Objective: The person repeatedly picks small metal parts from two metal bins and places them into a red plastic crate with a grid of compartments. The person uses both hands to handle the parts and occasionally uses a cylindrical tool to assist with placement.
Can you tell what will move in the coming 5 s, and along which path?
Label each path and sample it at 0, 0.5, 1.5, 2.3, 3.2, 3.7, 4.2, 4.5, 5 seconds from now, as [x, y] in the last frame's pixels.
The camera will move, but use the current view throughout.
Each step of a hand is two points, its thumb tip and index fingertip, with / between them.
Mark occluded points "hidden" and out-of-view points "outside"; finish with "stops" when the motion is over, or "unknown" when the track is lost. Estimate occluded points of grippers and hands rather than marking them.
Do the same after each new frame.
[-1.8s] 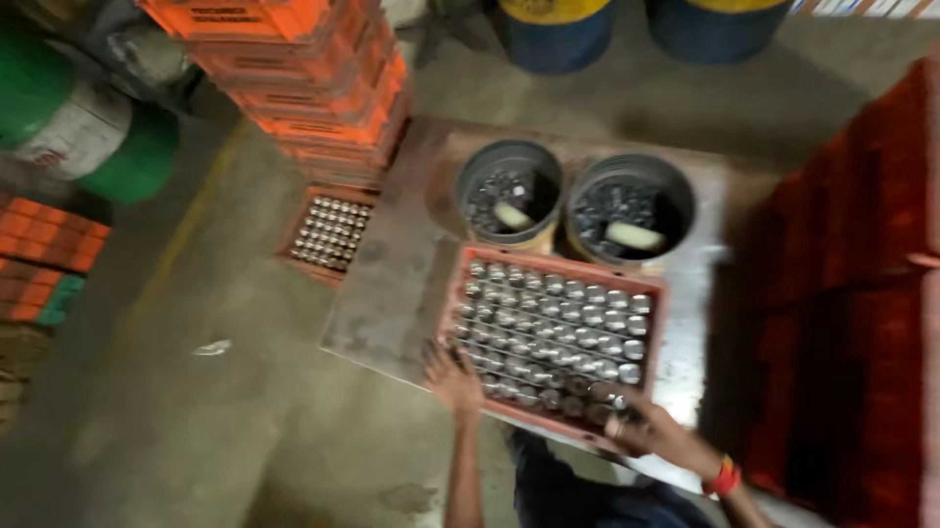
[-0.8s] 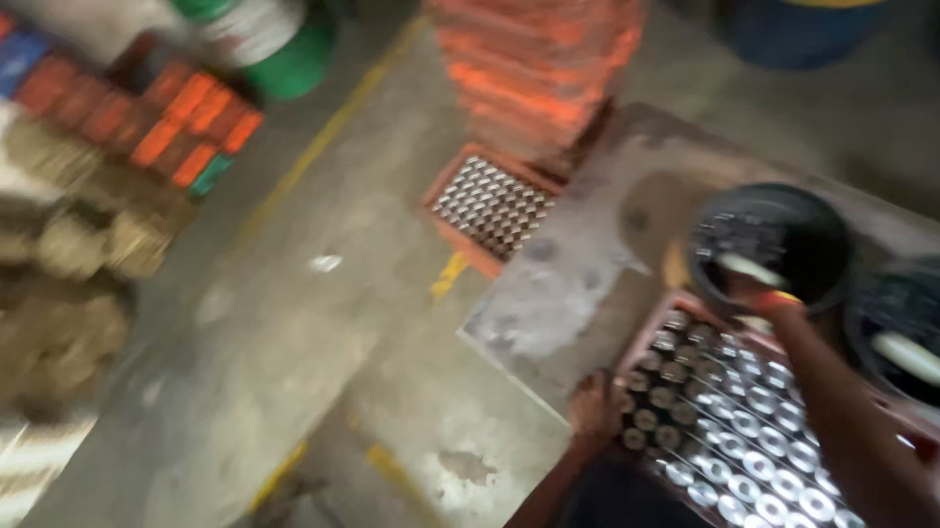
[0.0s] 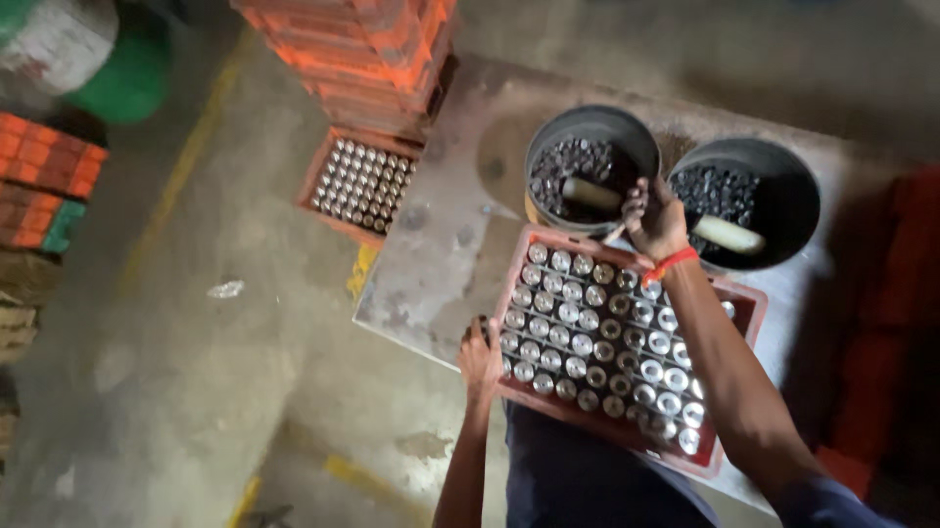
steel cylinder: hidden hidden [608, 272] [620, 289] [629, 285] stops
steel cylinder: hidden hidden [660, 287] [668, 307] [655, 291] stops
steel cylinder: hidden hidden hidden hidden [667, 329] [648, 319] stops
steel cylinder: hidden hidden hidden hidden hidden hidden [638, 340] [681, 358] [640, 340]
left hand: [492, 320]/[480, 316] [505, 338]/[497, 332] [644, 278]/[622, 260] [626, 298]/[618, 271] [619, 307]/[608, 294] [601, 328]/[617, 308] [624, 330]/[608, 317] [585, 313]/[609, 319] [592, 356]/[604, 340]
right hand: [653, 163]/[636, 171] [637, 194]/[633, 188] [647, 292]/[661, 275] [653, 304]/[683, 294] [686, 328]/[694, 319] [648, 347]/[658, 320] [633, 349]/[634, 330] [680, 351]/[689, 342] [645, 385]/[651, 358]

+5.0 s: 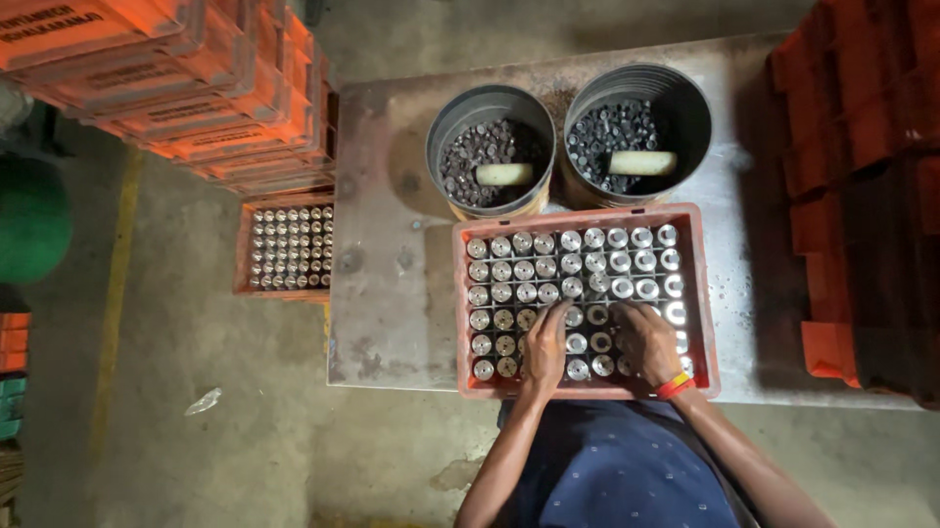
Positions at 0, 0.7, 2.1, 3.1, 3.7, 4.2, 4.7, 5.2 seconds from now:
steel cylinder: [598, 314] [621, 324] [600, 317] hidden hidden hidden hidden hidden
steel cylinder: hidden hidden hidden [662, 233] [692, 242] [660, 239] stops
left hand: [564, 321]/[568, 302] [563, 310]/[559, 304] [577, 341]/[561, 329] [623, 247]/[607, 226] [568, 219]/[574, 216] [598, 274]/[604, 252] [621, 266]/[602, 257] [613, 289]/[610, 260]
right hand: [621, 328]/[616, 301] [640, 314]/[644, 299] [645, 331]/[640, 320] [638, 240]/[645, 222] [739, 210]/[705, 205] [654, 275]/[652, 248] [630, 273]/[634, 261] [638, 291]/[658, 274]

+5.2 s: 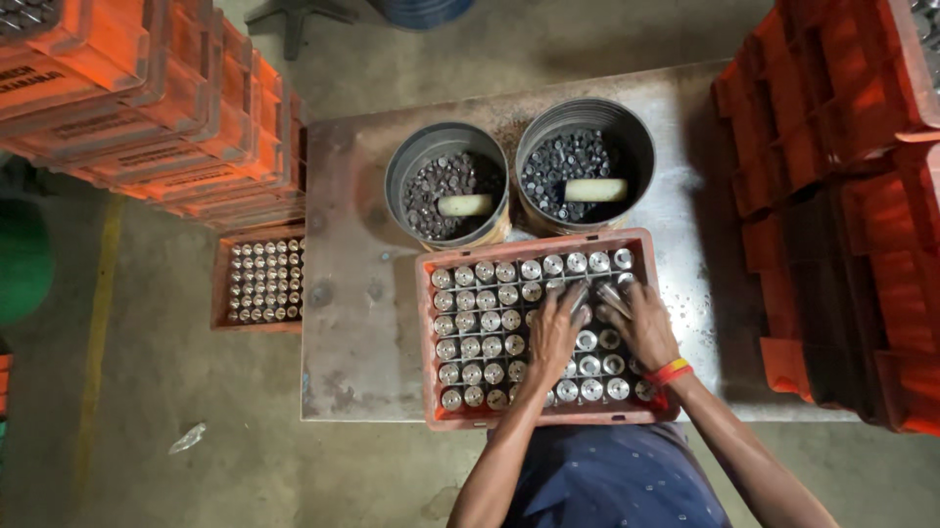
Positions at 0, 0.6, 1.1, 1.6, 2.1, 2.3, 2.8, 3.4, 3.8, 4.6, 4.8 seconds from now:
steel cylinder: [614, 301] [626, 279] [626, 279] [626, 279] [626, 279] hidden hidden hidden hidden hidden hidden
steel cylinder: hidden [620, 302] [636, 318] [630, 307] hidden hidden hidden hidden hidden hidden hidden
steel cylinder: hidden hidden hidden [628, 335] [655, 339] [639, 350] [633, 333] hidden hidden hidden hidden
steel cylinder: hidden hidden hidden hidden hidden hidden [632, 361] [659, 368] [625, 369] hidden hidden
steel cylinder: hidden hidden hidden hidden hidden hidden hidden hidden hidden [648, 366] [680, 382]
left hand: [583, 310]/[579, 283] [593, 306]/[573, 297] [594, 323]/[582, 308] [583, 347]/[577, 331] [571, 325]/[568, 319] [594, 347]/[584, 338] [585, 373]/[577, 357] [586, 363]/[573, 355] [589, 392]/[594, 370] [634, 340]/[620, 327] [599, 301]/[611, 298]
right hand: [609, 311]/[627, 294] [609, 315]/[607, 293] [627, 316]/[634, 309] [629, 353]/[625, 326] [669, 326]/[669, 316] [634, 345]/[627, 335] [626, 368]/[649, 333] [680, 343]/[694, 321] [633, 395]/[637, 364] [651, 376]/[656, 354] [687, 374]/[682, 360]

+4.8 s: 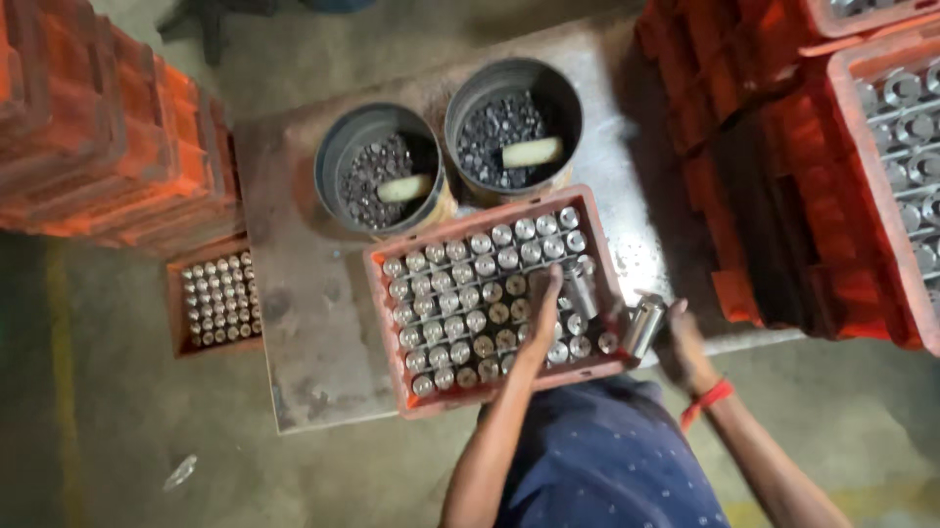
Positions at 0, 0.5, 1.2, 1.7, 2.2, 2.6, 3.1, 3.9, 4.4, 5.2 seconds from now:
steel cylinder: [642, 327] [599, 325] hidden hidden hidden hidden hidden hidden hidden hidden
steel cylinder: hidden hidden [568, 237] [547, 243] [570, 240] [575, 242] hidden hidden hidden hidden
steel cylinder: hidden hidden [590, 260] [624, 268] [583, 270] [581, 263] hidden hidden hidden hidden
left hand: [553, 262]/[566, 257] [584, 289]/[590, 277] [585, 236]/[564, 227] [520, 216]/[550, 215] [558, 237]/[567, 224] [611, 319]/[599, 290] [488, 373]/[505, 349] [480, 477]/[491, 448] [445, 436]/[441, 419] [441, 355]/[425, 342]
right hand: [647, 318]/[641, 305] [608, 352]/[596, 316] [586, 260]/[582, 242] [624, 245]/[619, 246] [595, 298]/[589, 261] [606, 255]/[605, 237] [551, 221]/[558, 207] [570, 250]/[555, 214] [527, 309]/[522, 269] [407, 211]/[383, 191]

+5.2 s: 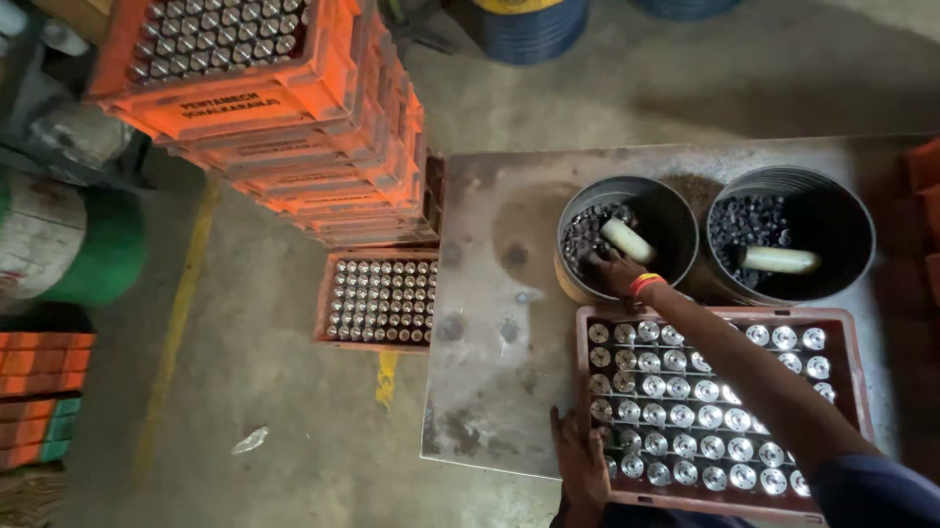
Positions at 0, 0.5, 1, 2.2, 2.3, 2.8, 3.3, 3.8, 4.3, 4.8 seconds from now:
handful of small dark parts: hidden hidden hidden hidden hidden hidden [598, 254] [650, 348] [639, 478] [560, 502]
left hand: [597, 429]/[575, 408] [615, 437]/[579, 414] [614, 436]/[580, 413] [560, 419]/[533, 405] [555, 420]/[531, 407] [571, 422]/[551, 406] [575, 423]/[549, 407] [571, 444]/[584, 426] [616, 445]/[635, 437] [538, 476]/[551, 477]
right hand: [586, 272]/[569, 248] [596, 262]/[596, 245] [621, 231]/[619, 221] [758, 198]/[767, 179] [704, 219]/[702, 211] [585, 273]/[581, 264] [584, 252]/[587, 247] [641, 338]/[630, 338] [626, 470]/[622, 458] [609, 477]/[599, 465]

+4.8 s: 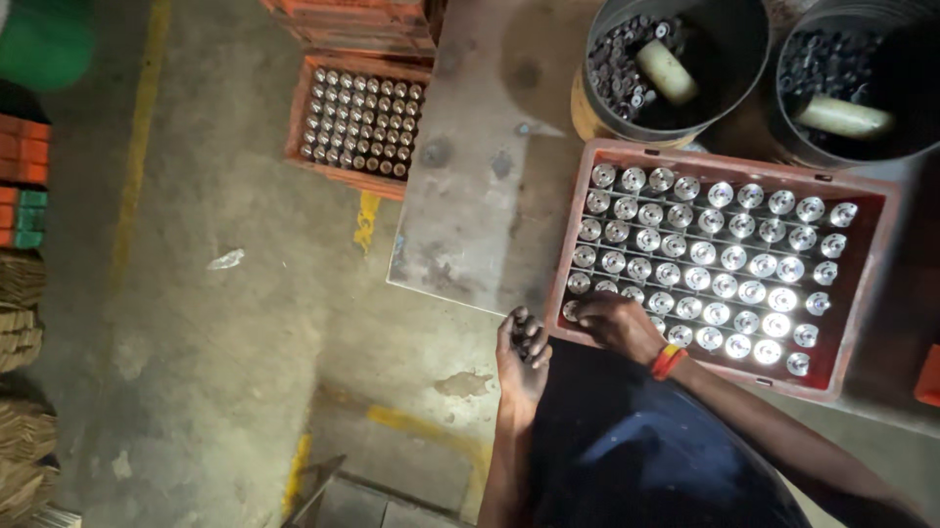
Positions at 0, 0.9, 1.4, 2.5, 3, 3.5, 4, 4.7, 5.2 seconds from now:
handful of small dark parts: [526, 340] [544, 328] [536, 324] [577, 302] [559, 316] [585, 304] [556, 313] [572, 305] [558, 313]
left hand: [510, 315]/[522, 317] [528, 307]/[542, 301] [523, 300]/[538, 296] [570, 281]/[577, 270] [546, 290]/[558, 291] [581, 281]/[574, 265] [540, 284]/[560, 284] [561, 285]/[567, 278] [541, 287]/[554, 292]
right hand: [580, 326]/[573, 314] [613, 297]/[611, 283] [580, 285]/[573, 270] [591, 284]/[582, 271] [594, 241]/[596, 234] [590, 304]/[581, 281] [606, 207]/[603, 199] [588, 288]/[581, 276] [605, 174]/[612, 165]

